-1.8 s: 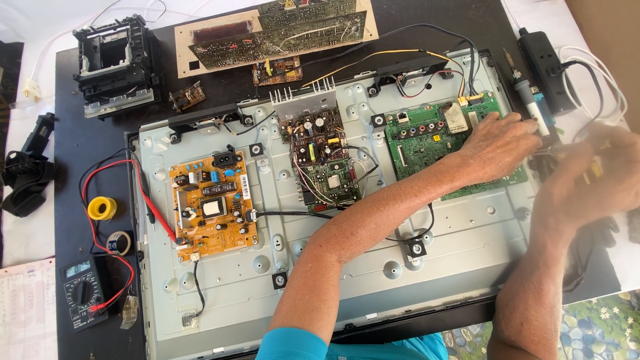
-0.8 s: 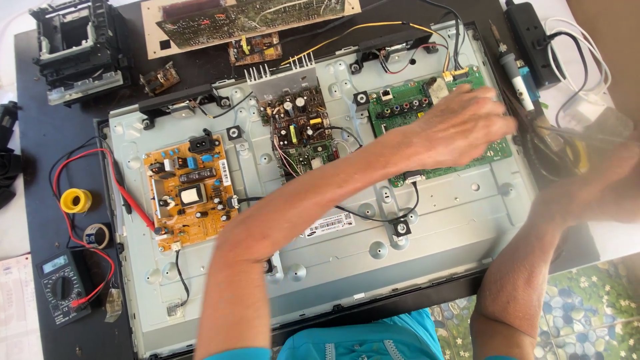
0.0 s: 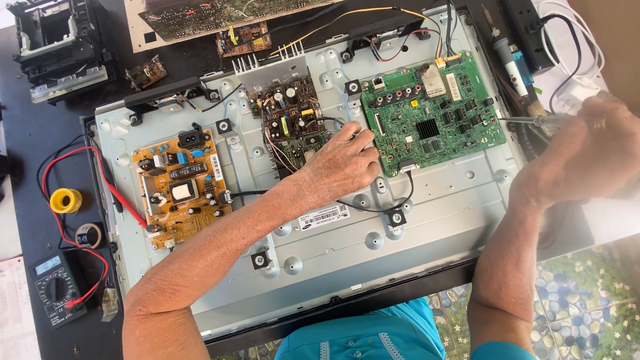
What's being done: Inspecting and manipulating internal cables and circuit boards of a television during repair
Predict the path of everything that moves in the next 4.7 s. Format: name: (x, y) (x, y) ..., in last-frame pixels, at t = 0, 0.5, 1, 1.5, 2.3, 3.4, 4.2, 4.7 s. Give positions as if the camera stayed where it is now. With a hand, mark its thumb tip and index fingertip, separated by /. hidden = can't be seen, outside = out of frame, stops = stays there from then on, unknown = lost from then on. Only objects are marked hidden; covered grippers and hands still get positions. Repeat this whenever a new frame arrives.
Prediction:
clear-handled screwdriver with brass cap: (550, 121) (550, 125) (551, 127) (570, 113) (566, 111) (545, 101) (535, 102) (539, 101)
left hand: (357, 153)/(357, 166) (362, 132)/(355, 136) (361, 141)/(361, 156) (481, 131)/(495, 115) (493, 115)/(500, 124) (500, 128)/(498, 123) (492, 119)/(494, 125) (492, 117)/(488, 127)
right hand: (587, 113)/(607, 105) (620, 115)/(618, 115) (528, 116)/(527, 107) (624, 88)/(621, 83) (612, 93)/(606, 90) (549, 81)/(582, 78) (561, 90)/(569, 79) (554, 89)/(571, 72)

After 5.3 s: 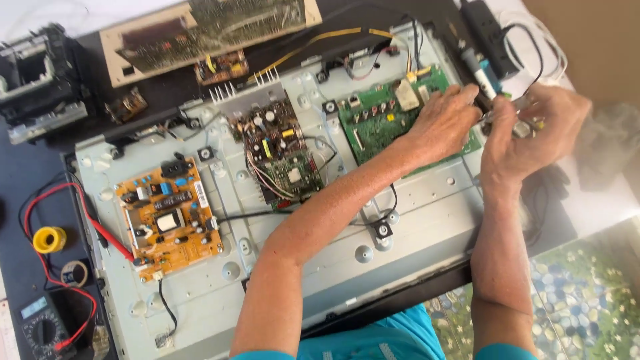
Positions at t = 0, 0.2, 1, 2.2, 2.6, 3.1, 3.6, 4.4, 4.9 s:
clear-handled screwdriver with brass cap: (500, 111) (504, 112) (503, 107) (498, 112) (499, 116) (503, 117) (528, 123) (552, 126) (533, 126)
left hand: (466, 128)/(466, 133) (465, 122)/(465, 131) (462, 129)/(459, 134) (466, 130)/(464, 133) (468, 135)/(465, 132) (467, 128)/(464, 130) (451, 124)/(460, 131) (468, 126)/(467, 121) (368, 155)/(371, 149)
right hand: (502, 93)/(528, 93) (531, 99)/(530, 80) (521, 105)/(523, 78) (506, 93)/(528, 86) (519, 98)/(527, 79) (535, 107)/(539, 84) (559, 105)/(571, 93) (588, 120)/(603, 101) (569, 112)/(591, 94)

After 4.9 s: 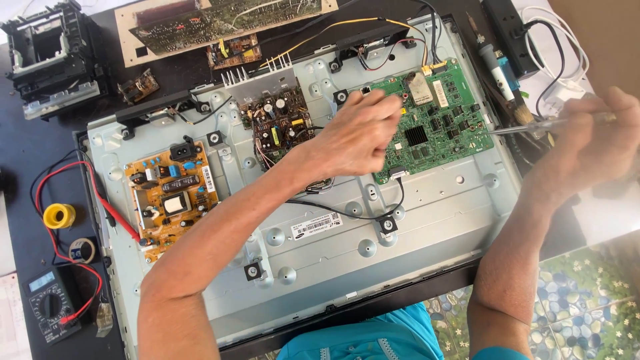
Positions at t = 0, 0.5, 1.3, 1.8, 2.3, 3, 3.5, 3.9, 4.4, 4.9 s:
clear-handled screwdriver with brass cap: (550, 124) (536, 123) (534, 123) (530, 68) (506, 49) (501, 46) (499, 31) (498, 28) (489, 25) (486, 23)
left hand: (377, 148)/(381, 141) (351, 152)/(345, 158) (338, 156)/(334, 160) (380, 123)/(382, 114) (456, 65)/(471, 59) (454, 58)/(470, 56) (469, 58)/(467, 56) (469, 57)/(468, 53) (468, 54)/(468, 52) (466, 55)/(461, 54)
right hand: (589, 111)/(614, 92) (565, 106)/(583, 90) (571, 106)/(589, 91) (563, 58)/(587, 44) (526, 39)/(533, 30) (520, 31)/(529, 23) (511, 11)/outside (509, 8)/outside outside outside

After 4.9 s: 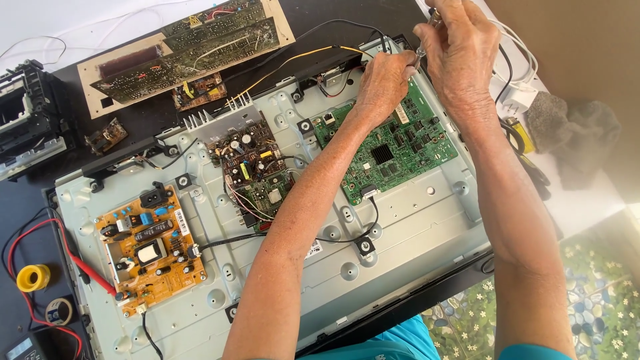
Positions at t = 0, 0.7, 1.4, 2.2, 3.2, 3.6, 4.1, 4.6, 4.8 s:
right hand: (423, 22)/outside (422, 21)/(437, 4) (434, 20)/(440, 0) (434, 20)/(446, 12) (429, 21)/(443, 3) (436, 23)/(442, 1) (446, 18)/outside (444, 16)/outside (433, 6)/outside

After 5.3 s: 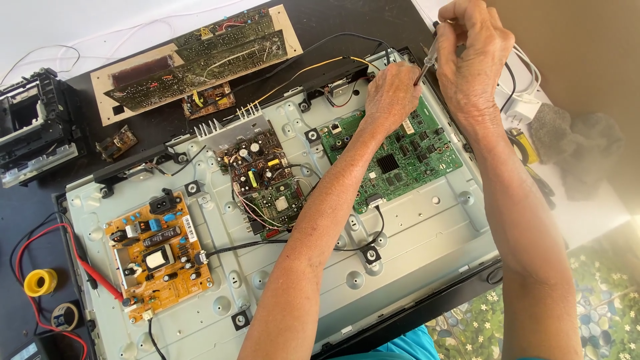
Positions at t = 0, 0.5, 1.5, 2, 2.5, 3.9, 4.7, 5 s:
clear-handled screwdriver with brass cap: (431, 56) (430, 55) (428, 55) (428, 60) (431, 61) (569, 100) (445, 159) (445, 159)
left hand: (419, 88)/(413, 92) (417, 86)/(412, 93) (413, 80)/(411, 95) (416, 85)/(415, 92) (413, 85)/(411, 95) (407, 80)/(417, 86) (322, 194)/(322, 206) (323, 190)/(319, 206)
right hand: (448, 25)/(442, 19) (436, 24)/(441, 24) (449, 29)/(450, 15) (445, 27)/(444, 19) (450, 26)/(442, 25) (576, 99)/(582, 62) (435, 155)/(420, 143) (434, 158)/(419, 146)

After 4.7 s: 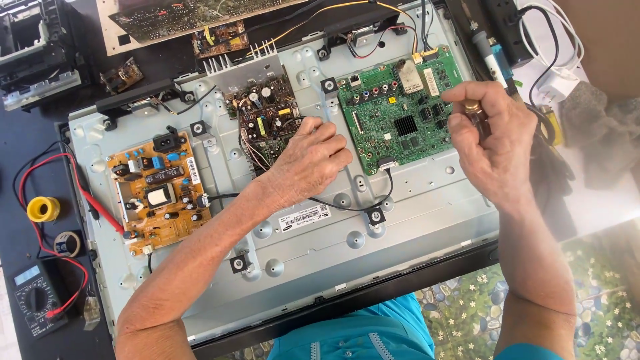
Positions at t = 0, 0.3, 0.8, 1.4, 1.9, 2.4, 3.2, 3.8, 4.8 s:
clear-handled screwdriver with brass cap: (476, 118) (477, 118) (478, 118) (506, 40) (443, 34) (440, 28) (435, 25) (501, 50) (425, 184)
black cable with plug connector: (423, 8) (423, 8) (423, 8) (423, 8) outside outside outside (435, 14) (435, 14)
left hand: (335, 149)/(333, 162) (336, 144)/(331, 160) (331, 155)/(321, 156) (367, 105)/(365, 95) (410, 86)/(415, 59) (411, 88)/(413, 65) (407, 88)/(406, 58) (396, 83)/(386, 53) (381, 183)/(392, 136)
right hand: (466, 112)/(452, 98) (465, 115)/(451, 100) (463, 114)/(451, 100) (493, 34)/(486, 27) (417, 44)/(437, 48) (416, 41)/(433, 46) (413, 41)/(426, 45) (475, 55)/(481, 52) (386, 180)/(399, 180)

